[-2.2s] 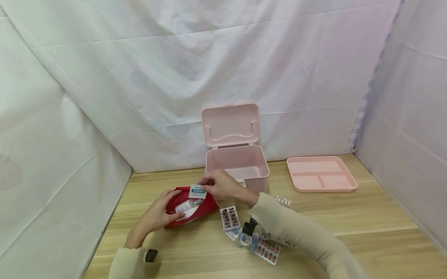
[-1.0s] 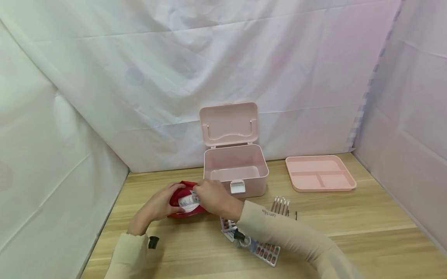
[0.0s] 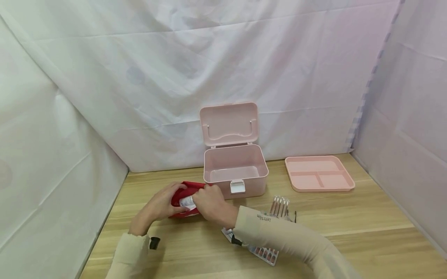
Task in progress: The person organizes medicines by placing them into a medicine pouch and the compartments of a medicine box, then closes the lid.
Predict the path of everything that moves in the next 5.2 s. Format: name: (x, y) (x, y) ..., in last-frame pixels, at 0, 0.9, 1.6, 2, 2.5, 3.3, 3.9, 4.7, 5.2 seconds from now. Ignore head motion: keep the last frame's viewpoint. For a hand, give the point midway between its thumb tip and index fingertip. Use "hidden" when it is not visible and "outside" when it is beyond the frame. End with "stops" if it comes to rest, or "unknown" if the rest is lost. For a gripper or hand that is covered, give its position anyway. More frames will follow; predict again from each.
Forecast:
white and blue wipe packet: (228, 234) (228, 234) (228, 234) (228, 234) (228, 234) (230, 231) (231, 226) (216, 210) (206, 194)
capsule blister pack: hidden (230, 223) (230, 220) (231, 214) (235, 211) (246, 213) stops
right hand: (199, 205) (221, 218) (229, 230) (232, 227) (234, 224) (232, 233) (231, 222) (220, 209) (211, 193)

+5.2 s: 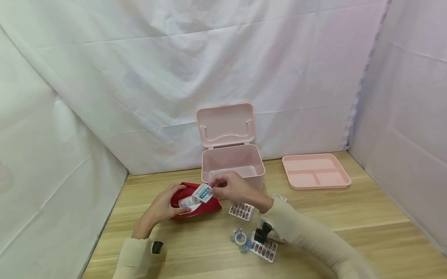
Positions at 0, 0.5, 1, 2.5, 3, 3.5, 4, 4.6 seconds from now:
left hand: (188, 200) (188, 199) (188, 200) (177, 197) (169, 196) (168, 199) (168, 201) (170, 205)
right hand: (208, 192) (200, 186) (198, 192) (199, 202) (173, 221) (165, 220) (165, 211) (169, 209)

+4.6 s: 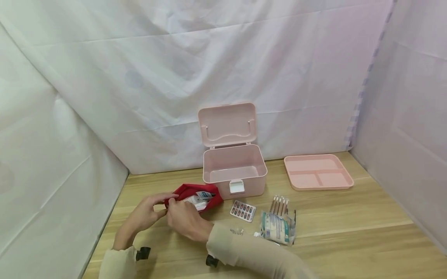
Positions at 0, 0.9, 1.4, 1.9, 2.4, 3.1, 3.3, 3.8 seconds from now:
red first aid pouch: (194, 199) (195, 201) (195, 201) (196, 202) (192, 208) (185, 214) (185, 213) (189, 206)
left hand: (171, 205) (170, 208) (174, 209) (177, 210) (170, 213) (160, 217) (161, 216) (163, 205)
right hand: (170, 210) (176, 212) (182, 212) (184, 212) (192, 212) (213, 203) (215, 200) (217, 193)

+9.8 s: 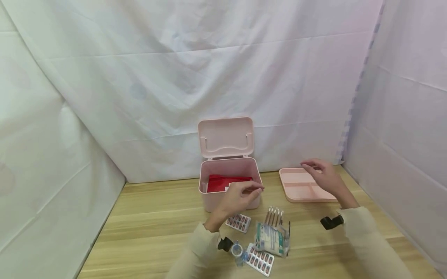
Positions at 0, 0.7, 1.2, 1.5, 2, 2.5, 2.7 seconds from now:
pink divided tray: (312, 185) (312, 185) (312, 185) (310, 184) (309, 184) (311, 180) (310, 175)
left hand: (264, 192) (280, 194) (284, 191) (285, 191) (288, 193) (288, 187) (287, 183)
right hand: (304, 166) (341, 173) (342, 180) (343, 183) (342, 188) (342, 182) (341, 179)

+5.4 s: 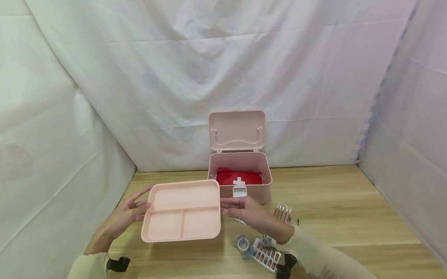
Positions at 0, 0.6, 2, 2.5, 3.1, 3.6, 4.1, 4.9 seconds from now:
capsule blister pack: (240, 220) (240, 220) (240, 220) (240, 220) (248, 213) (250, 213) (254, 212) (241, 224)
pink divided tray: (183, 211) (191, 226) (204, 227) (203, 227) (205, 228) (206, 228) stops
left hand: (149, 197) (161, 211) (182, 211) (184, 212) (186, 214) (187, 213) stops
right hand: (220, 208) (226, 221) (239, 217) (253, 205) (255, 213) (255, 218) (258, 210) (245, 219)

